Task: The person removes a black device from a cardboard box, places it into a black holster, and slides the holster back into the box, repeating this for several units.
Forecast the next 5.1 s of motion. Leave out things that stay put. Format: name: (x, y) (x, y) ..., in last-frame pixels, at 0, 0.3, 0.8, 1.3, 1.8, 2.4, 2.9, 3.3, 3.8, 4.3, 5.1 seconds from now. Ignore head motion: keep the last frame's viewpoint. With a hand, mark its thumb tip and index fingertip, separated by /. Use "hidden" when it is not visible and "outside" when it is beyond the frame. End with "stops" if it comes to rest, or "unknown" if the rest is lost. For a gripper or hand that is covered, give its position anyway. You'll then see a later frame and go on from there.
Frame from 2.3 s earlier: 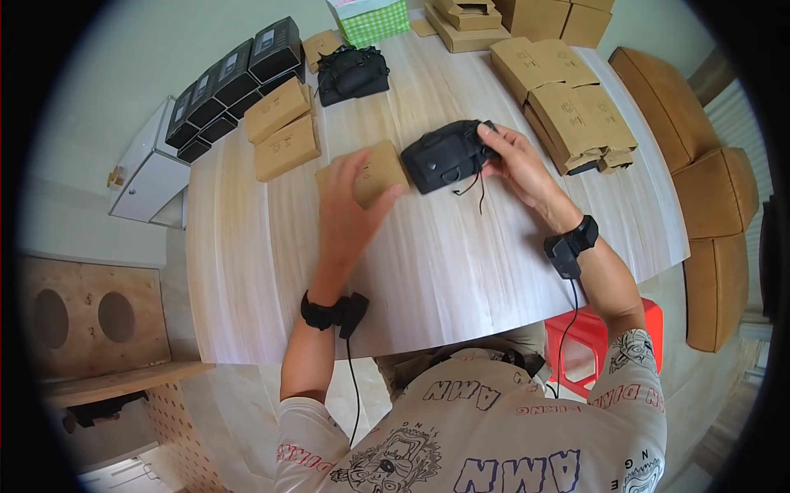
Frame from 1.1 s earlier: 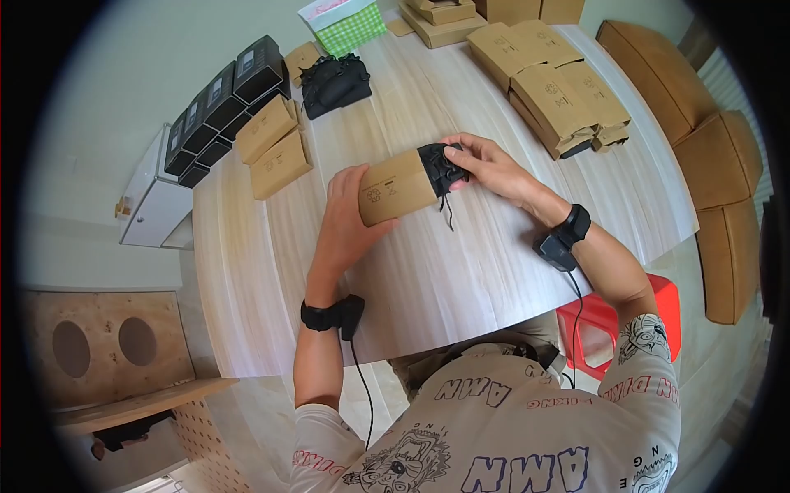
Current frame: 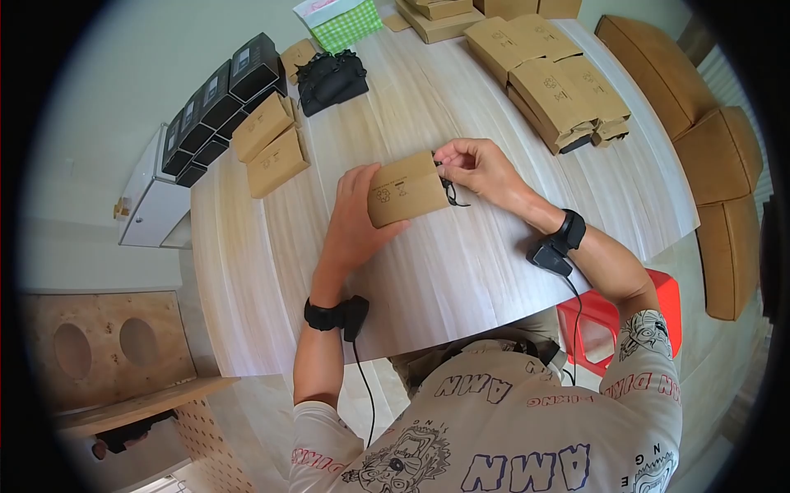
brown cardboard sleeve: (406, 189) (407, 189) (394, 178) (389, 173) (390, 173) (379, 166) (396, 181) (346, 180) (331, 187) (331, 187) (279, 201)
black holster pouch: (442, 180) (442, 181) (428, 161) (420, 156) (420, 153) (404, 141) (439, 169) (434, 125) (412, 197) (408, 175) (428, 161)
left hand: (403, 222)/(379, 165) (403, 221)/(378, 165) (400, 215)/(371, 160) (393, 207)/(359, 158) (397, 207)/(363, 159) (389, 200)/(350, 157) (393, 216)/(366, 159) (349, 207)/(322, 157) (426, 225)/(420, 180) (406, 204)/(397, 174) (293, 218)/(267, 176)
right hand: (440, 170)/(437, 164) (441, 162)/(437, 157) (443, 166)/(430, 157) (437, 168)/(434, 163) (436, 169)/(428, 163) (445, 148)/(437, 144) (440, 159)/(444, 167) (478, 103)/(472, 111) (431, 167)/(420, 159) (429, 174)/(415, 160) (447, 146)/(429, 145)

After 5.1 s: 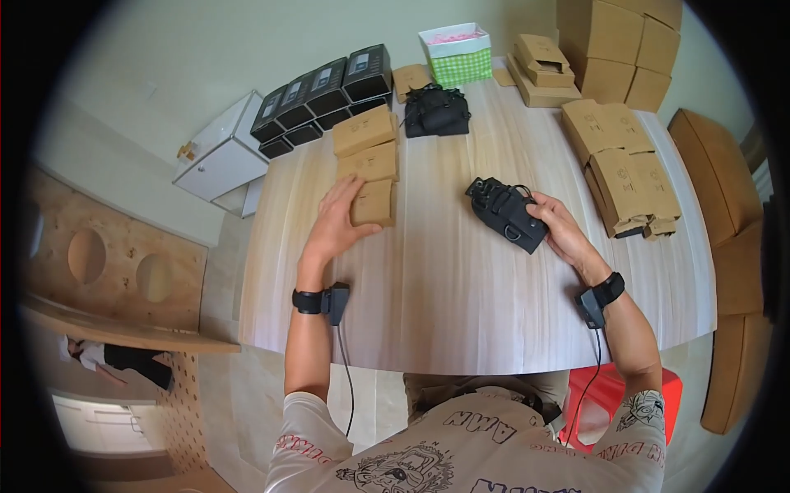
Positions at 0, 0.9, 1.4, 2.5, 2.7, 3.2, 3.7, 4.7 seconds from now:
black holster pouch: (507, 213) (529, 193) (536, 242) (529, 244) (530, 245) (529, 246) (531, 251) (523, 249)
brown cardboard sleeve: (364, 129) (438, 182) (473, 237) (473, 241) (473, 239) (469, 239) (473, 242) (477, 243)
left hand: (372, 223)/(361, 177) (437, 214)/(423, 150) (464, 266)/(466, 209) (462, 271)/(468, 215) (463, 271)/(467, 214) (459, 270)/(464, 214) (461, 274)/(467, 216) (466, 271)/(471, 217)
right hand: (527, 206)/(511, 200) (551, 189)/(529, 174) (543, 226)/(525, 222) (524, 232)/(517, 220) (518, 235)/(518, 223) (517, 239)/(522, 225) (513, 244)/(520, 231) (514, 234)/(515, 217)

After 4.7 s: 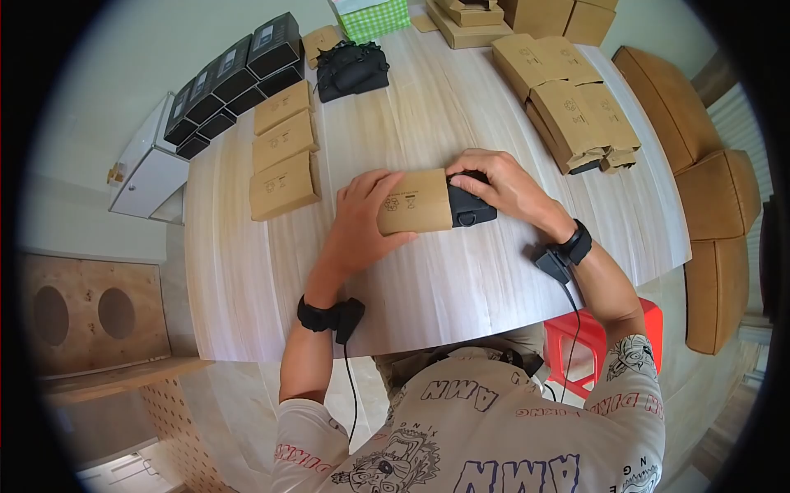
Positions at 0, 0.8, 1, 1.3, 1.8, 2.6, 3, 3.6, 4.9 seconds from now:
black holster pouch: (467, 200) (450, 183) (449, 188) (452, 188) (454, 189) (449, 180) (448, 169) (448, 153) (409, 162)
brown cardboard sleeve: (412, 202) (407, 191) (412, 194) (413, 193) (414, 194) (415, 188) (415, 161) (397, 168) (390, 169)
left hand: (407, 235)/(401, 175) (404, 225)/(389, 167) (409, 230)/(396, 168) (408, 230)/(398, 166) (416, 234)/(401, 165) (410, 221)/(397, 161) (382, 183)/(346, 148) (362, 177)/(362, 158) (354, 172)/(383, 165)
right hand: (454, 185)/(452, 166) (458, 170)/(451, 160) (452, 170)/(443, 167) (455, 163)/(447, 166) (457, 167)/(449, 168) (447, 170)/(445, 174) (455, 157)/(456, 133) (445, 174)/(447, 136) (449, 196)/(444, 135)

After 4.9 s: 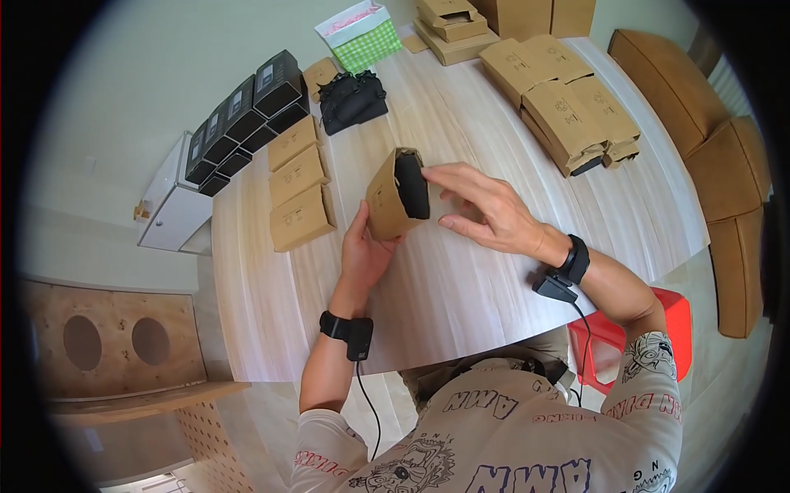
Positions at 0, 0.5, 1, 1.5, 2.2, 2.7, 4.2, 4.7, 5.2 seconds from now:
black holster pouch: (411, 186) (400, 189) hidden hidden (579, 68) hidden (635, 122) (643, 119) (511, 145)
brown cardboard sleeve: (394, 195) (392, 197) (410, 199) (449, 147) (550, 51) (541, 53) (631, 86) (641, 83) (492, 105)
left hand: (360, 201)/(387, 191) (365, 202)/(396, 195) (380, 206)/(378, 187) (379, 204)/(382, 182) (400, 211)/(400, 193) (411, 205)/(409, 185) (507, 70)/(496, 70) (502, 78)/(493, 78) (485, 90)/(479, 85)
right hand: (445, 217)/(432, 160) (444, 206)/(436, 163) (442, 199)/(438, 178) (483, 142)/(478, 124) (581, 42)/(588, 44) (554, 57)/(574, 60) (654, 108)/(635, 100) (662, 108)/(644, 99) (614, 97)/(615, 87)

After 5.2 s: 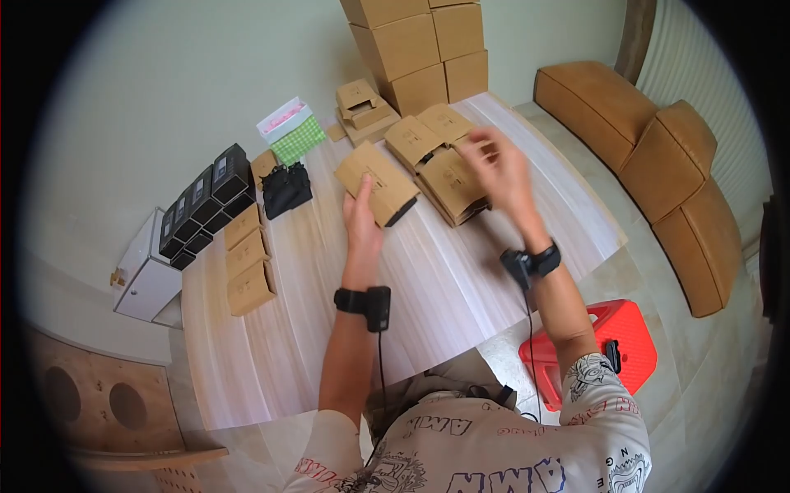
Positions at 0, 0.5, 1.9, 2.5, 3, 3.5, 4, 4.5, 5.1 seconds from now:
brown cardboard sleeve: (251, 287) (251, 287) (251, 287) (251, 287) (267, 293) (261, 293) (285, 292) (289, 284) (310, 275)
black holster pouch: (401, 212) (399, 180) (384, 181) stops
brown cardboard sleeve: (377, 184) (381, 162) stops
black holster pouch: (288, 191) (288, 191) (288, 191) (288, 191) (288, 191) (287, 188) (348, 244) (357, 246) (364, 246)
left hand: (365, 175)/(368, 168) (377, 153)/(352, 156) (431, 169)/(394, 168) (248, 259)/(233, 249) (262, 281)/(240, 273) (254, 284)/(237, 284) (311, 276)/(287, 254) (308, 294)/(281, 253) (315, 305)/(300, 253)
right hand: (462, 151)/(470, 141) (513, 132)/(502, 138) (502, 129)/(487, 131) (452, 203)/(438, 192) (303, 215)/(311, 207) (287, 188)/(300, 184) (363, 228)/(359, 221) (362, 241)/(358, 232) (367, 234)/(362, 226)

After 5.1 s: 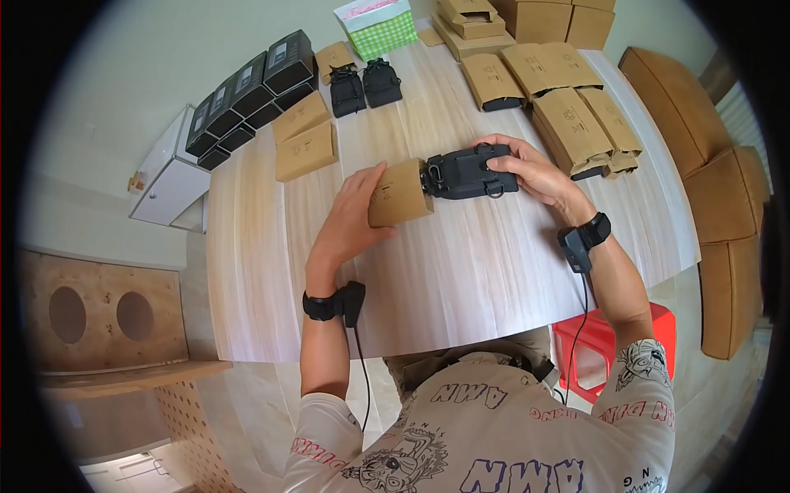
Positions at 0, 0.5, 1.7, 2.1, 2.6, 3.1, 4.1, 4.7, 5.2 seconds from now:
brown cardboard sleeve: (395, 194) (404, 195) (410, 192) (422, 200) (427, 204) (434, 205) (432, 201) (427, 192) (430, 194)
black holster pouch: (470, 173) (474, 202) (498, 198) (500, 210) (507, 215) (503, 219) (494, 207) (476, 188) (480, 190)
left hand: (391, 232)/(386, 164) (398, 232)/(397, 165) (363, 186)/(350, 170) (417, 232)/(395, 163) (420, 239)/(406, 175) (422, 237)/(412, 174) (423, 234)/(408, 176) (417, 223)/(399, 169) (421, 224)/(402, 169)
right hand: (485, 160)/(473, 148) (480, 180)/(473, 178) (479, 184)/(477, 179) (480, 197)/(473, 192) (491, 210)/(476, 205) (483, 207)/(486, 181) (497, 171)/(509, 171) (480, 169)/(478, 164) (477, 166)/(475, 168)

